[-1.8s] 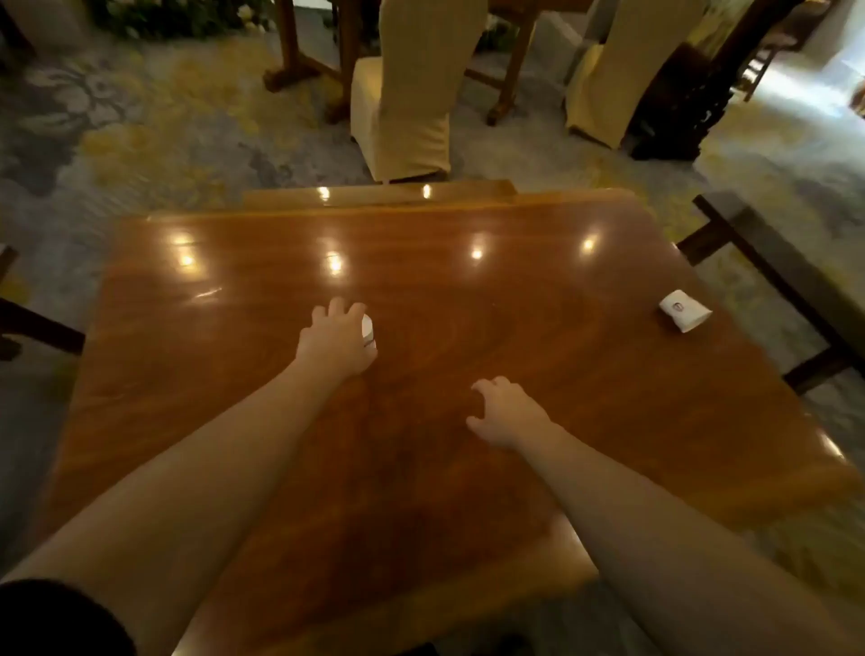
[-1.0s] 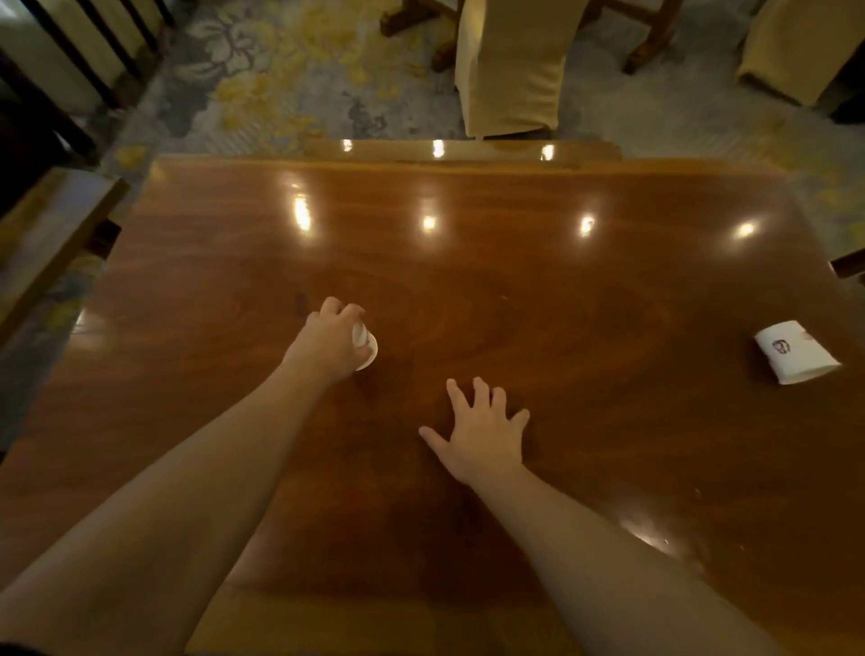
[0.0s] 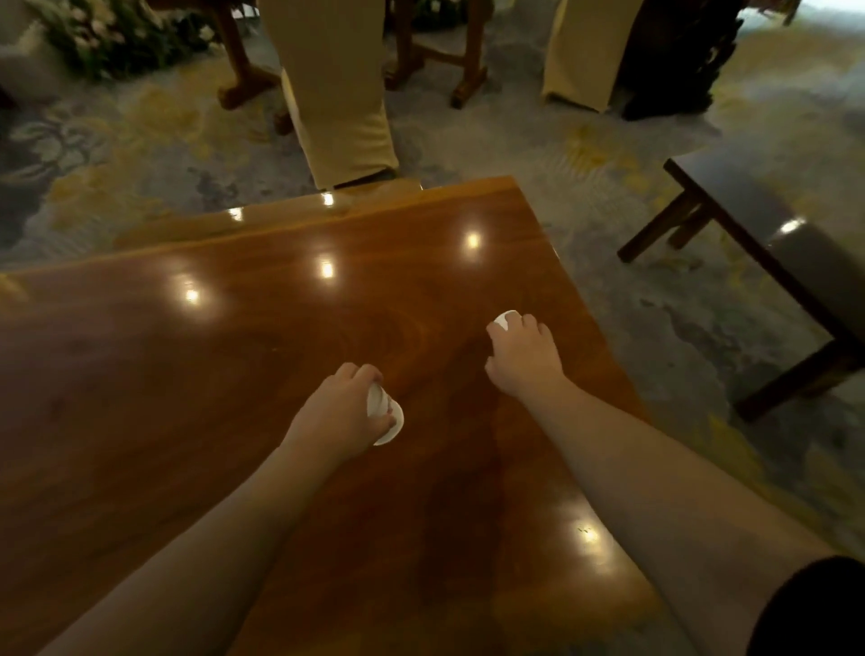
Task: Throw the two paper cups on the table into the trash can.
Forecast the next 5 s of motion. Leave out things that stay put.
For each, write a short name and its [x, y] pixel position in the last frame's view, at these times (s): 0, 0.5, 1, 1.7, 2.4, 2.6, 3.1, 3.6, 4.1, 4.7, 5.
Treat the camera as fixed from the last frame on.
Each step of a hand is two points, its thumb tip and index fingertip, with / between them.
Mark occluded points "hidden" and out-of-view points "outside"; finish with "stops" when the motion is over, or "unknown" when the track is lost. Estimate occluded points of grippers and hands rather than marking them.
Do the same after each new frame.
white paper cup: [384, 414] [371, 414] [227, 534] outside outside outside [563, 633] [558, 603] [558, 647] hidden hidden
flattened white paper cup: [510, 327] [496, 339] [411, 443] outside outside outside [605, 638] [589, 601] [577, 641] hidden hidden
left hand: [398, 415]/[383, 371] [383, 414]/[370, 369] [236, 543]/[219, 489] outside outside outside [567, 648]/[549, 610] [565, 612]/[545, 570] [540, 640]/[530, 628] outside outside
right hand: [490, 358]/[494, 331] [493, 365]/[497, 326] [398, 485]/[400, 427] outside outside outside outside/[606, 622] [587, 620]/[592, 585] [590, 654]/[589, 635] outside outside

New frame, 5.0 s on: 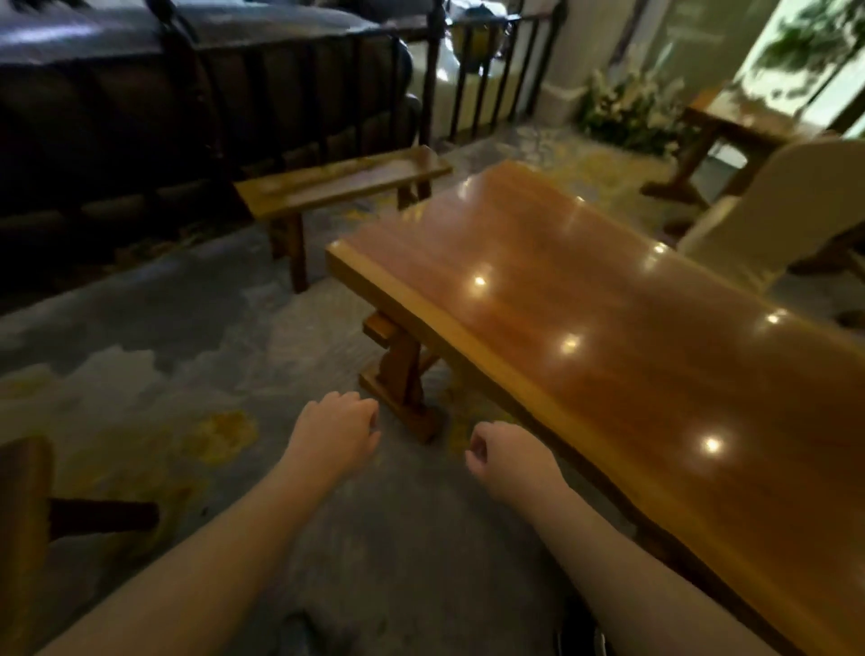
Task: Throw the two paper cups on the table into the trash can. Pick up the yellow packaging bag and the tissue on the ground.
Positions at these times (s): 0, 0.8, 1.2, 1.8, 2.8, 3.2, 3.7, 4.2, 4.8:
yellow packaging bag: hidden hidden [467, 251] [467, 251] [467, 251] [467, 251] [467, 251] [468, 252] [505, 181]
left hand: [384, 425]/[377, 421] [210, 220]/[204, 217] [255, 150]/[252, 146] [327, 114]/[325, 109] [459, 122]/[459, 125] [470, 163]/[473, 166] [465, 232]/[471, 232] [468, 244]/[468, 246] [499, 177]/[497, 178]
right hand: [464, 452]/[470, 453] [259, 220]/[266, 223] [301, 158]/[305, 161] [354, 127]/[356, 129] [466, 130]/[468, 137] [485, 165]/[485, 171] [479, 242]/[483, 247] [470, 274]/[481, 271] [512, 195]/[515, 200]

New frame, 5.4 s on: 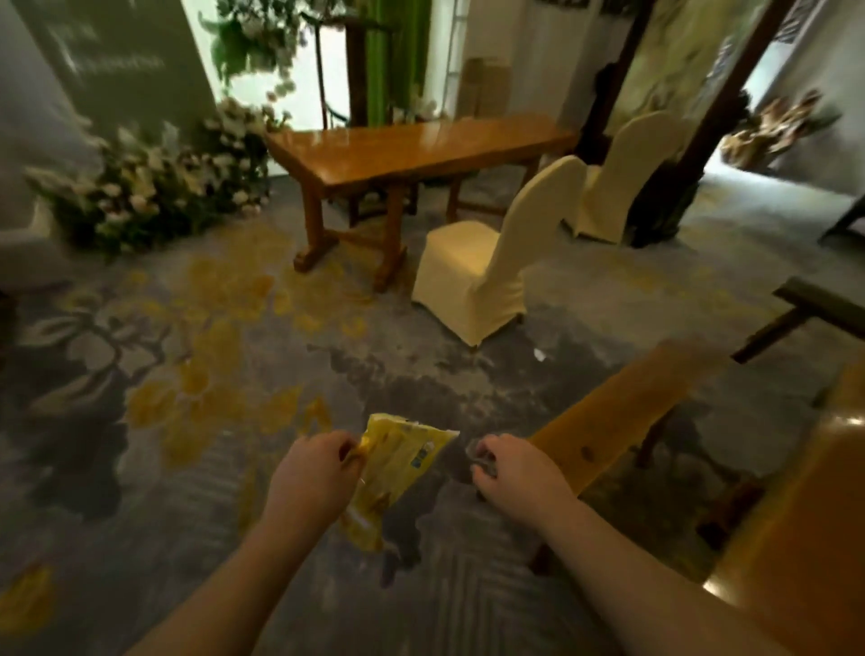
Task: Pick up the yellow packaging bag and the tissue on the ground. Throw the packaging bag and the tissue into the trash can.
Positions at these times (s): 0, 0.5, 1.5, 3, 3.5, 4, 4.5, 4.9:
yellow packaging bag: [392, 467] [466, 377] [514, 259] [526, 335] [529, 331] [641, 258] [757, 197] [805, 185]
crumpled white tissue: [539, 354] [539, 354] [539, 354] [539, 354] [547, 337] [685, 260] [790, 202] [831, 187]
left hand: [360, 454]/[353, 460] [437, 360]/[435, 362] [503, 241]/[500, 241] [524, 328]/[522, 326] [528, 322]/[525, 321] [638, 246]/[634, 243] [748, 181]/[747, 178] [793, 167]/[789, 164]
right hand: [470, 464]/[475, 453] [542, 381]/[545, 381] [549, 257]/[554, 260] [543, 353]/[548, 351] [550, 339]/[550, 343] [687, 264]/[688, 265] [795, 207]/[796, 203] [834, 194]/[834, 188]

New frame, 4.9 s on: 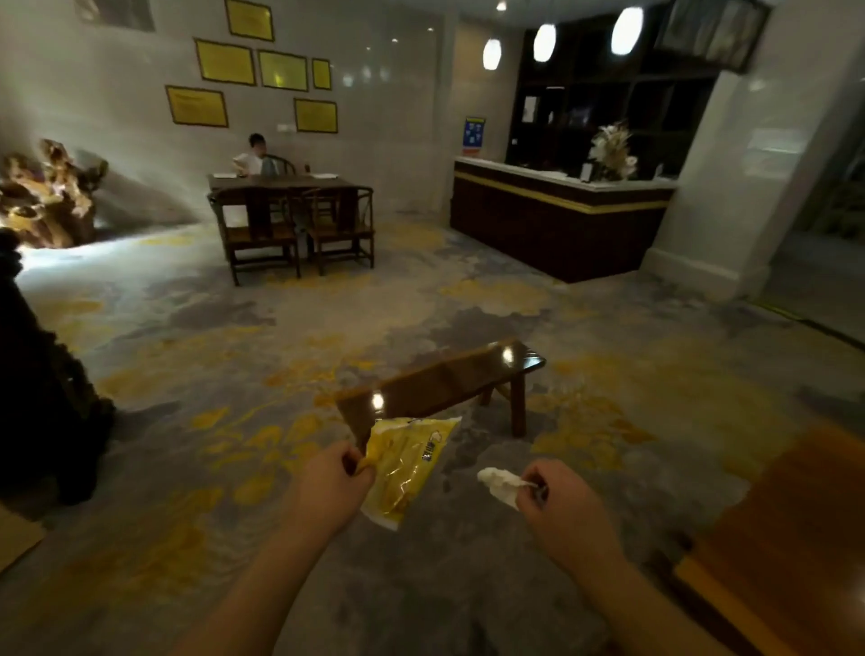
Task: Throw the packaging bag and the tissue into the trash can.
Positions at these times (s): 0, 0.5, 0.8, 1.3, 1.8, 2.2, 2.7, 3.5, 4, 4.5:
yellow packaging bag: [407, 464] [524, 364] [570, 324] [640, 302] [706, 296] [775, 307] outside [839, 428] [810, 507] [795, 511]
crumpled white tissue: [503, 486] [576, 385] [618, 337] [684, 316] [736, 313] [794, 325] [852, 378] [802, 420] [771, 493] [759, 509]
left hand: [370, 471]/[361, 474] [505, 359]/[496, 357] [554, 320]/[547, 317] [625, 300]/[619, 298] [692, 293]/[686, 289] [760, 304]/[757, 297] [863, 358]/[859, 351] [844, 425]/[851, 428] [811, 500]/[812, 502] [794, 509]/[794, 506]
right hand: [521, 494]/[526, 495] [586, 394]/[589, 394] [627, 344]/[629, 344] [691, 322]/[691, 322] [740, 321]/[741, 318] [800, 331]/[800, 331] [852, 382]/[855, 384] [796, 417]/[796, 418] [766, 488]/[765, 491] [753, 503]/[749, 504]

